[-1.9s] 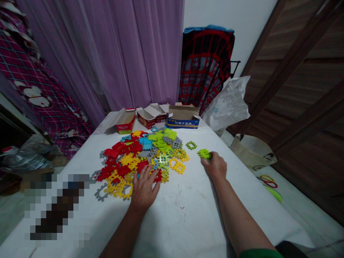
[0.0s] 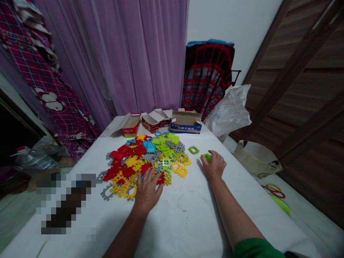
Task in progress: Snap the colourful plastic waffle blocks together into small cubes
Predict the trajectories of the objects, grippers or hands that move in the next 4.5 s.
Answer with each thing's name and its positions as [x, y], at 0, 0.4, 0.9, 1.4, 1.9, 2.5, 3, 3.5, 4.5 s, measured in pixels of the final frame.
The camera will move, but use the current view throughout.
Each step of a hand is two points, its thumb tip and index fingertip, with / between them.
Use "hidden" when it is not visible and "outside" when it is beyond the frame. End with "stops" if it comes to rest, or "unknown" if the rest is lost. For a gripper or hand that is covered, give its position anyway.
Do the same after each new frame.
lime green waffle block with cross: [166, 163] [166, 163] [165, 164] [165, 164] [175, 157] [196, 171] [197, 169] [209, 157] [207, 157]
right hand: [203, 156]/[208, 152] [168, 167]/[165, 161] [168, 164]/[166, 163] [169, 168]/[163, 165] [176, 157]/[174, 155] [203, 174]/[201, 172] [199, 174]/[202, 168] [208, 159]/[212, 157] [206, 162]/[212, 157]

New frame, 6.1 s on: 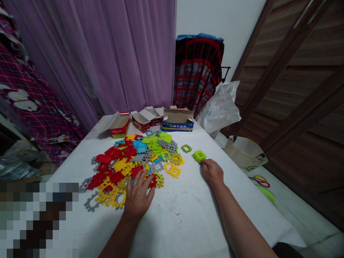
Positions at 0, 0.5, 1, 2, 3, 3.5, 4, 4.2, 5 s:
lime green waffle block: hidden hidden hidden hidden hidden [182, 172] [184, 171] [185, 171] [193, 165]
right hand: [205, 164]/[200, 164] [199, 162]/[211, 154] [196, 160]/[209, 152] [197, 160]/[209, 153] [165, 162]/[166, 160] [180, 174]/[181, 173] [183, 177]/[185, 170] [188, 177]/[186, 166] [194, 169]/[201, 159]

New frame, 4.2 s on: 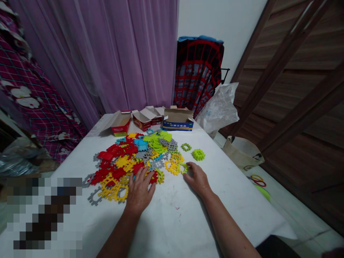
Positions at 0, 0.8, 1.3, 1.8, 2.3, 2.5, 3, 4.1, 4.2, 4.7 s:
lime green waffle block: [184, 168] [192, 162] [199, 153] stops
right hand: [187, 174]/[186, 164] [193, 166]/[201, 157] [200, 155]/[210, 148] [198, 156]/[207, 150] [197, 156]/[206, 149] stops

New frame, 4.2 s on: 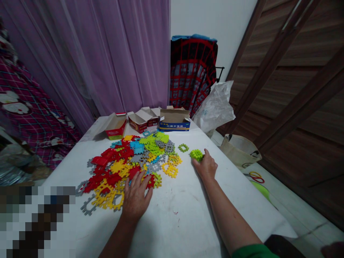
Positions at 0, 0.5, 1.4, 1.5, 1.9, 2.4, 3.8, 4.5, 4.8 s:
stack of lime green waffle blocks: [196, 155] [196, 155] [197, 146] [196, 143] stops
lime green waffle block: [196, 153] [196, 153] [197, 143] [196, 141] stops
lime green waffle frame: [156, 180] [156, 180] [156, 180] [156, 180] [156, 180] [156, 180] [175, 175] [185, 171] [185, 172]
right hand: [195, 159]/[205, 150] [194, 160]/[206, 151] [195, 149]/[206, 142] [194, 147]/[205, 141] [194, 146]/[204, 140] [177, 163]/[174, 161] [177, 180]/[180, 167] [189, 176]/[186, 164] [184, 176]/[188, 166]

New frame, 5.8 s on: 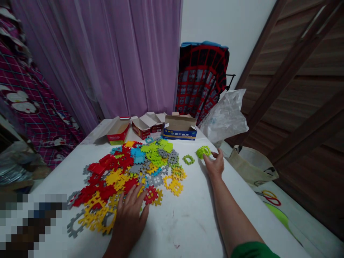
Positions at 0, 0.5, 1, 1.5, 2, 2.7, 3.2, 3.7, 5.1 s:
right hand: [204, 153]/[217, 147] [203, 153]/[214, 147] [203, 154]/[213, 147] [202, 154]/[213, 147] [208, 164]/[205, 162] [204, 162]/[202, 160] [207, 161]/[207, 159] [200, 154]/[213, 149] [206, 168]/[210, 162]

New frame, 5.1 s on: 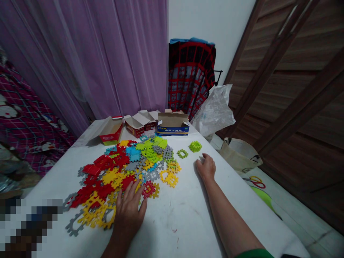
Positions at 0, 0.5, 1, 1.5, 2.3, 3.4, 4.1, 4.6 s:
lime green waffle frame: [172, 166] [172, 166] [172, 166] [172, 166] [172, 166] [188, 164] [188, 158] [183, 148]
right hand: [199, 160]/[202, 154] [185, 159]/[190, 153] [181, 154]/[187, 148] [182, 158]/[181, 156] [172, 169]/[172, 159] [194, 170]/[186, 160] [190, 164]/[194, 155] [182, 152]/[188, 146]

